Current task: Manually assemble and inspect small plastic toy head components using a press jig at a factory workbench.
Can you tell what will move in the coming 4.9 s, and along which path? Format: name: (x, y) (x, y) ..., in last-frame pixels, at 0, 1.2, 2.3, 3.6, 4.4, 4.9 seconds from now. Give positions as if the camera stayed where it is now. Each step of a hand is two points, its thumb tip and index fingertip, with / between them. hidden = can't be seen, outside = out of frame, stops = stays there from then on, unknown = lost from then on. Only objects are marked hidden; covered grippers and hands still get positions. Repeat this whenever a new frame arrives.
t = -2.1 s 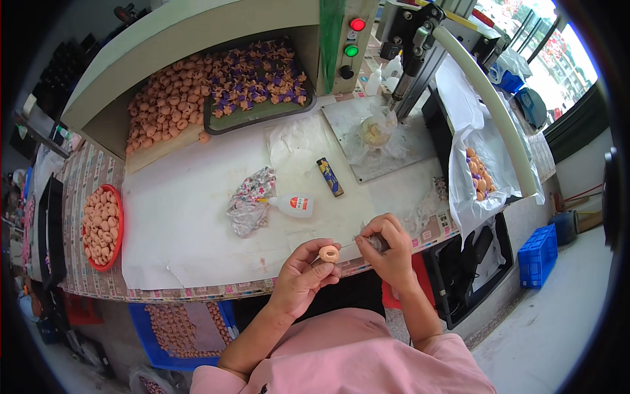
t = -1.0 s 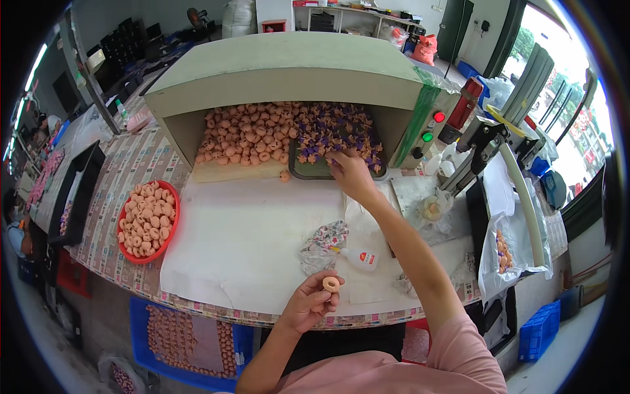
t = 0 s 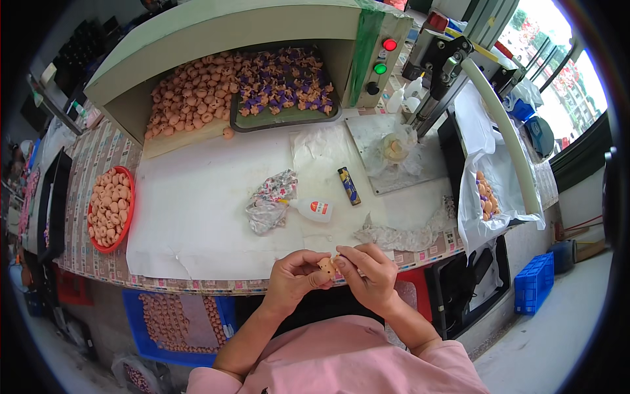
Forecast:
white glue bottle with yellow nozzle: (313, 209) (313, 209) (313, 209) (313, 209) (313, 209) (347, 230)
cream press lever handle: (506, 128) (497, 29) (459, 15) (510, 41) (505, 125) (505, 125)
peach toy head: (326, 266) (316, 272) (320, 217) (400, 154) (395, 147) (395, 147)
purple and peach toy body: (336, 264) (322, 260) (349, 205) (414, 148) hidden hidden
peach toy head: hidden hidden hidden hidden (299, 226) (285, 243)
assembled purple and peach toy figure: hidden (412, 144) (529, 187) hidden hidden hidden
left hand: (326, 274)/(327, 256) (319, 275)/(320, 265) (361, 220)/(356, 205) (424, 155)/(419, 141) (299, 225)/(306, 209) (278, 246)/(284, 228)
right hand: (340, 259)/(342, 248) (518, 33)/(514, 18) (505, 195)/(512, 185) (544, 27)/(533, 13) (341, 212)/(347, 189) (328, 245)/(342, 224)

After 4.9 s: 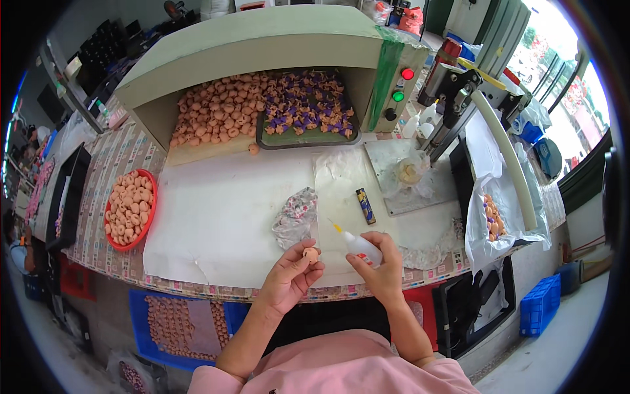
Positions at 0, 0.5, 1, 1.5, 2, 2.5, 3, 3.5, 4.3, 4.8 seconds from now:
white glue bottle with yellow nozzle: (362, 248) (384, 276) (374, 278) (370, 279) (376, 281) (374, 285) (376, 286) (377, 284) (327, 227) (330, 227)
peach toy head: (311, 255) (319, 259) (324, 259) (326, 259) (327, 259) (330, 261) (330, 262) (331, 261) (284, 250) (275, 254)
left hand: (306, 257)/(311, 242) (324, 265)/(326, 249) (324, 267)/(326, 251) (324, 266)/(327, 250) (326, 266)/(328, 250) (330, 271)/(331, 251) (331, 272)/(331, 252) (332, 271)/(332, 252) (281, 258)/(287, 240) (267, 262)/(278, 243)
right hand: (349, 258)/(362, 240) (364, 282)/(383, 266) (352, 285)/(372, 266) (349, 287)/(368, 266) (355, 286)/(376, 267) (354, 291)/(374, 272) (358, 290)/(377, 273) (361, 290)/(381, 272) (323, 214)/(327, 198) (294, 128)/(294, 123)

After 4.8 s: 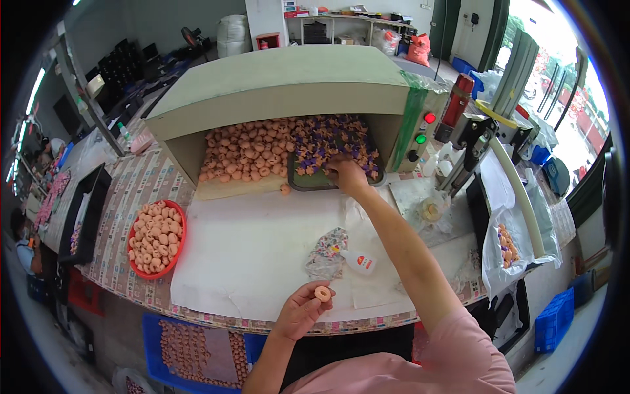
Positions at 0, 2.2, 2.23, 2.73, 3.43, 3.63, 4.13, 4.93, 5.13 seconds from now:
cream press lever handle: (522, 193) (522, 193) (522, 193) (522, 193) (522, 193) (522, 193) (507, 82) (517, 193) (517, 193)
peach toy head: (431, 210) (431, 210) (431, 210) (490, 227) hidden hidden hidden hidden hidden
purple and peach toy body: hidden (463, 218) (463, 218) (507, 227) hidden hidden hidden hidden hidden
peach toy head: (323, 294) (361, 316) (357, 315) (364, 309) (439, 213) (442, 216) (439, 214) (430, 210) (430, 210)
purple and peach toy body: (330, 170) (380, 310) (375, 309) (384, 303) (451, 209) (452, 214) (448, 214) hidden hidden
left hand: (316, 301)/(324, 283) (375, 321)/(378, 307) (371, 321)/(374, 306) (389, 313)/(387, 300) (459, 219)/(453, 215) (459, 218)/(451, 212) (449, 223)/(449, 210) (289, 164)/(274, 143) (282, 157)/(266, 138)
right hand: (330, 175)/(329, 170) (508, 169)/(508, 162) (499, 181)/(499, 178) (498, 235)/(507, 224) (499, 269)/(501, 262) (506, 258)/(509, 251) (528, 103)/(521, 93) (461, 292)/(460, 283) (442, 297)/(441, 290)

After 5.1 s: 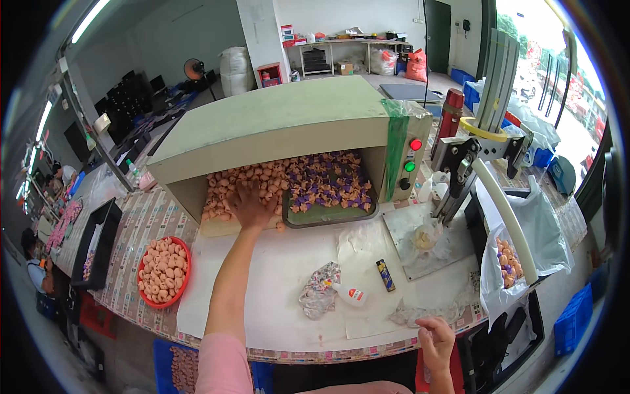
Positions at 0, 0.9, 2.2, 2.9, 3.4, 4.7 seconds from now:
white glue bottle with yellow nozzle: (350, 295) (350, 295) (393, 328) (389, 331) (395, 338) (372, 305)
peach toy head: hidden hidden (335, 321) (344, 322) (348, 322) (343, 322)
left hand: (270, 199)/(254, 181) (277, 203)/(271, 194) (326, 322)/(335, 313) (336, 323)/(345, 316) (342, 327)/(347, 316) (335, 326)/(344, 315)
right hand: (423, 331)/(422, 324) (404, 336)/(401, 334) (369, 337)/(383, 321) (370, 337)/(384, 323) (378, 340)/(392, 328) (364, 312)/(374, 301)

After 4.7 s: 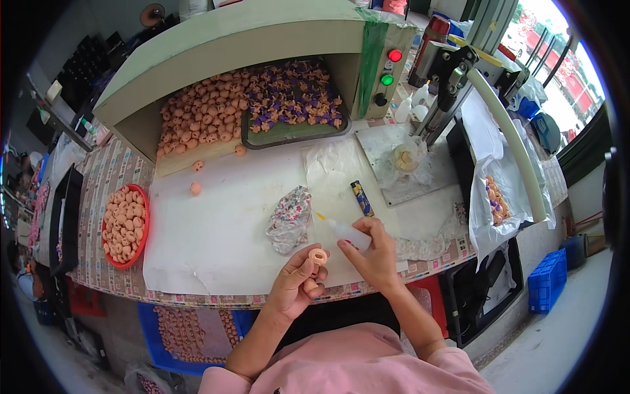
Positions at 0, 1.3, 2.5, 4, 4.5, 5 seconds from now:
white glue bottle with yellow nozzle: (350, 234) (328, 214) stops
peach toy head: (318, 257) (294, 262) (342, 287) (362, 284) (354, 286) (337, 289)
purple and peach toy body: hidden (326, 226) (353, 288) (375, 288) (369, 286) (369, 288)
peach toy head: (310, 286) (288, 294) hidden hidden (340, 290) (337, 298)
left hand: (309, 262)/(319, 247) (279, 264)/(297, 252) (337, 286)/(341, 282) (364, 291)/(368, 279) (361, 295)/(360, 277) (334, 290)/(336, 277)
right hand: (343, 243)/(356, 228) (324, 239)/(323, 219) (362, 293)/(355, 280) (377, 295)/(376, 283) (364, 292)/(364, 282) (366, 292)/(371, 280)

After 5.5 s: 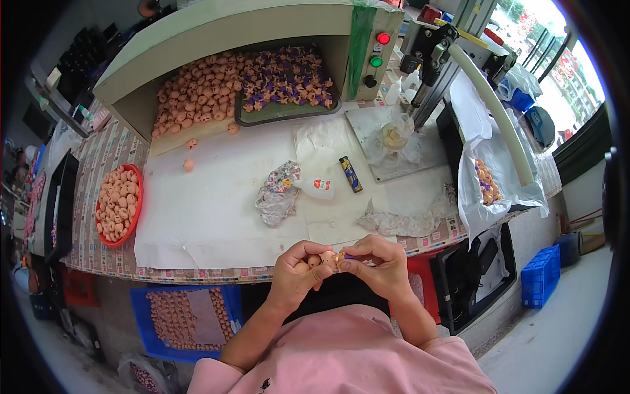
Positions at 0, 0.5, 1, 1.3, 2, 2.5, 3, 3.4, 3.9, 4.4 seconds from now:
cream press lever handle: (496, 108) (496, 108) (496, 108) (502, 107) (416, 3) (416, 3) (416, 3) (416, 3) outside (516, 116)
peach toy head: (394, 137) (394, 137) (394, 137) (394, 137) (402, 136) (501, 174) hidden hidden hidden hidden
purple and peach toy body: hidden hidden hidden hidden (422, 134) (506, 165) hidden hidden hidden hidden
peach toy head: (328, 258) (342, 252) (363, 246) (364, 248) (366, 241) (408, 187) (434, 135) (442, 139) (445, 142) (462, 131)
purple and peach toy body: (345, 258) (350, 257) (361, 246) (348, 241) (331, 234) (359, 183) (411, 129) (414, 135) (415, 136) hidden
peach toy head: (314, 261) (323, 259) (329, 272) (332, 280) (321, 275) hidden hidden hidden hidden (375, 174)
left hand: (330, 267)/(328, 249) (342, 266)/(337, 250) (352, 255)/(348, 243) (339, 248)/(348, 249) (322, 247)/(333, 236) (364, 194)/(365, 191) (424, 137)/(416, 131) (422, 143)/(415, 132) (422, 146)/(417, 135) (388, 151)/(388, 149)
right hand: (344, 263)/(346, 251) (349, 262)/(352, 250) (361, 253)/(362, 236) (482, 114)/(489, 99) (423, 142)/(426, 130) (509, 167)/(512, 162) (473, 196)/(474, 188) (484, 166)/(484, 157) (509, 11)/(504, 2) (491, 179)/(496, 153)

